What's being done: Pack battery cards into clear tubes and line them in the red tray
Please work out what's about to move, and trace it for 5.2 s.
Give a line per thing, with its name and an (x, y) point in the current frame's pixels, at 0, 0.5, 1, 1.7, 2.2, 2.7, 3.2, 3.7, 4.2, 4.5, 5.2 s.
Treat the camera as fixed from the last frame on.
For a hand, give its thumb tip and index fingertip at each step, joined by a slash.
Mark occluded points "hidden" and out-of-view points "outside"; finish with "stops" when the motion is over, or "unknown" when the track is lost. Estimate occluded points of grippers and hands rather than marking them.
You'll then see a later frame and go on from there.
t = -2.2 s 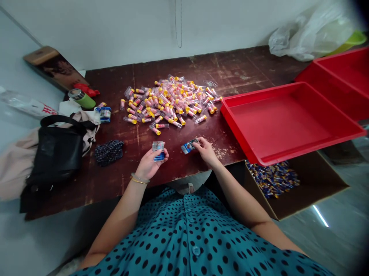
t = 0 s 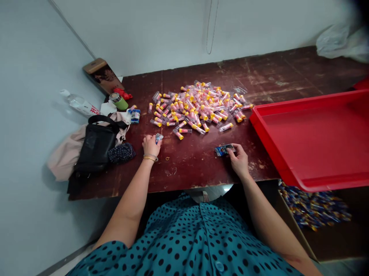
stack of blue battery cards: (224, 150) (224, 150) (203, 158) (192, 166) (197, 158) (197, 164) (196, 166) (197, 165) (205, 167) (204, 169) (207, 159)
rubber band: (167, 159) (169, 159) (163, 143) stops
clear tube with yellow cap: (226, 127) (226, 127) (226, 127) (225, 126) (222, 161) (209, 159) (218, 154) (217, 153) (216, 162) (213, 169) (216, 161)
left hand: (161, 141)/(157, 137) (168, 158)/(167, 160) (184, 154)/(186, 150) (199, 163)/(201, 166) (205, 157)/(204, 157) (207, 165)/(206, 161) (207, 168)/(202, 170) (211, 171)/(204, 169) (217, 171)/(215, 169) (217, 171)/(215, 168) (219, 163)/(217, 163)
right hand: (228, 148)/(229, 146) (228, 149)/(229, 146) (208, 156)/(206, 152) (223, 127)/(218, 123) (226, 160)/(224, 159) (209, 160)/(210, 163) (225, 154)/(222, 150) (228, 147)/(229, 145) (220, 159)/(220, 159) (217, 168)/(216, 165) (222, 162)/(221, 152)

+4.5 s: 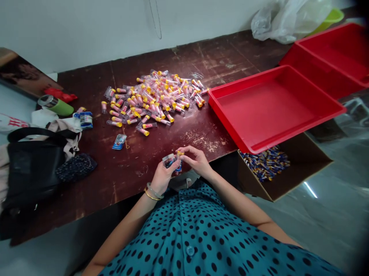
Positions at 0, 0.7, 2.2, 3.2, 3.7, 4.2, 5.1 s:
stack of blue battery cards: (170, 162) (170, 152) (166, 149) (166, 155) (174, 160) (173, 158) (171, 152)
clear tube with yellow cap: (179, 159) (181, 149) (177, 142) (184, 137) (186, 148) (184, 155) (235, 95)
left hand: (181, 161)/(180, 158) (181, 152)/(181, 152) (178, 148)/(176, 147) (180, 159)/(174, 158) (185, 159)/(184, 162) (185, 156)/(186, 158) (179, 147)/(181, 146)
right hand: (180, 158)/(179, 155) (183, 151)/(182, 142) (179, 144)/(179, 144) (191, 128)/(189, 127) (187, 143)/(188, 142) (184, 155)/(184, 149) (227, 93)/(231, 89)

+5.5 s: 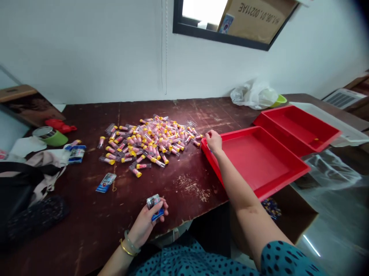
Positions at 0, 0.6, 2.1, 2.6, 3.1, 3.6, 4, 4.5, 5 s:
stack of blue battery cards: (155, 207) (151, 207) (156, 213) (163, 213) (164, 211) (166, 207) (163, 206) (154, 206) (163, 205)
clear tube with yellow cap: hidden (191, 174) (174, 207) (176, 214) (177, 213) (179, 207) (223, 151) (220, 152) (218, 153)
left hand: (165, 202)/(166, 201) (162, 202)/(162, 203) (172, 218)/(166, 216) (175, 213)/(174, 212) (176, 211)/(174, 209) (176, 205)/(177, 203) (171, 201)/(174, 197) (163, 201)/(164, 197) (173, 203)/(172, 197)
right hand: (203, 137)/(202, 139) (188, 176)/(187, 173) (178, 193)/(178, 187) (177, 211)/(176, 203) (178, 208)/(177, 203) (181, 201)/(181, 196) (219, 144)/(221, 142) (208, 147)/(211, 145) (207, 144)/(206, 144)

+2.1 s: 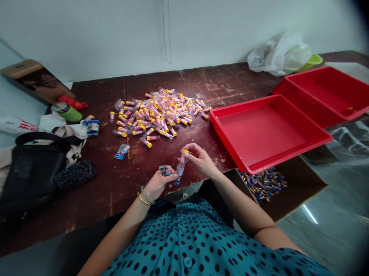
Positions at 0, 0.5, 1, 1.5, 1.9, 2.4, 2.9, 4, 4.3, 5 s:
stack of blue battery cards: (166, 172) (172, 172) (173, 171) (174, 167) (172, 167) (164, 167) (172, 167) (179, 164) (177, 167) (153, 171)
clear tube with yellow cap: (182, 163) (183, 170) (184, 168) (186, 164) (231, 121) (229, 122) (226, 123) (225, 122) stops
left hand: (180, 175)/(175, 175) (183, 171)/(182, 172) (183, 170)/(182, 170) (183, 165)/(184, 165) (179, 163)/(181, 162) (172, 163)/(173, 161) (181, 165)/(180, 162) (187, 162)/(185, 160) (185, 164)/(183, 162) (160, 166)/(162, 166)
right hand: (185, 154)/(185, 151) (185, 170)/(184, 165) (185, 168)/(184, 164) (188, 162)/(188, 159) (228, 114)/(231, 112) (215, 119)/(219, 117) (215, 115)/(214, 115) (216, 120)/(214, 118) (223, 118)/(221, 118) (172, 146)/(170, 144)

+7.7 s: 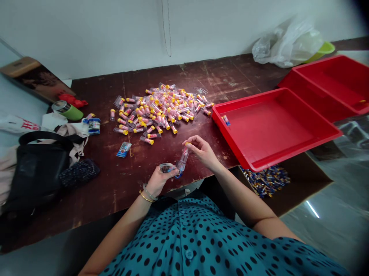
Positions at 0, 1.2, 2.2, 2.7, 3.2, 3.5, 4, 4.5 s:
stack of blue battery cards: (167, 168) (168, 162) (157, 157) (169, 161) (174, 164) stops
clear tube with yellow cap: (184, 155) (190, 155) (191, 156) (194, 145) (187, 155) (185, 163) (187, 162) (237, 116)
left hand: (180, 171)/(176, 171) (178, 163)/(176, 164) (171, 157)/(172, 159) (182, 165)/(178, 166) (185, 169)/(181, 166) (185, 163)/(185, 161) (188, 163)/(187, 159) (183, 159)/(185, 157)
right hand: (187, 145)/(188, 144) (183, 155)/(185, 160) (184, 155)/(187, 158) (198, 140)/(194, 134) (189, 150)/(192, 146) (187, 160)/(186, 156) (189, 160)/(188, 154) (235, 109)/(236, 108)

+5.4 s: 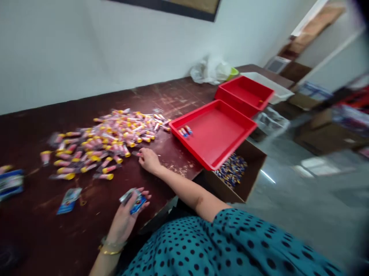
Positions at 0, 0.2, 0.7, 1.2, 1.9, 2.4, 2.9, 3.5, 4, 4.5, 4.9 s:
stack of blue battery cards: (133, 200) (137, 198) (150, 189) (134, 200) (143, 199) (145, 198) (144, 194) (139, 200) (130, 204) (125, 210) (125, 206)
clear tube with yellow cap: (137, 154) (160, 164) (161, 179) (150, 184) (153, 184) (155, 196) (153, 193) (192, 129) (186, 129) (185, 133) (185, 133)
clear tube with yellow cap: hidden hidden hidden hidden hidden hidden hidden hidden hidden (128, 144) (150, 163)
left hand: (141, 194)/(142, 191) (149, 193)/(146, 192) (162, 188)/(160, 184) (147, 194)/(146, 197) (154, 198)/(154, 197) (157, 193)/(158, 191) (156, 191)/(156, 189) (148, 192)/(148, 189) (137, 196)/(139, 193) (131, 202)/(134, 199) (130, 199)/(134, 198)
right hand: (140, 160)/(139, 155) (158, 165)/(156, 165) (159, 184)/(160, 185) (151, 180)/(150, 181) (155, 177)/(153, 172) (157, 193)/(156, 189) (155, 191)/(154, 184) (190, 125)/(191, 123) (181, 123)/(181, 125) (127, 149)/(123, 141) (147, 165)/(153, 163)

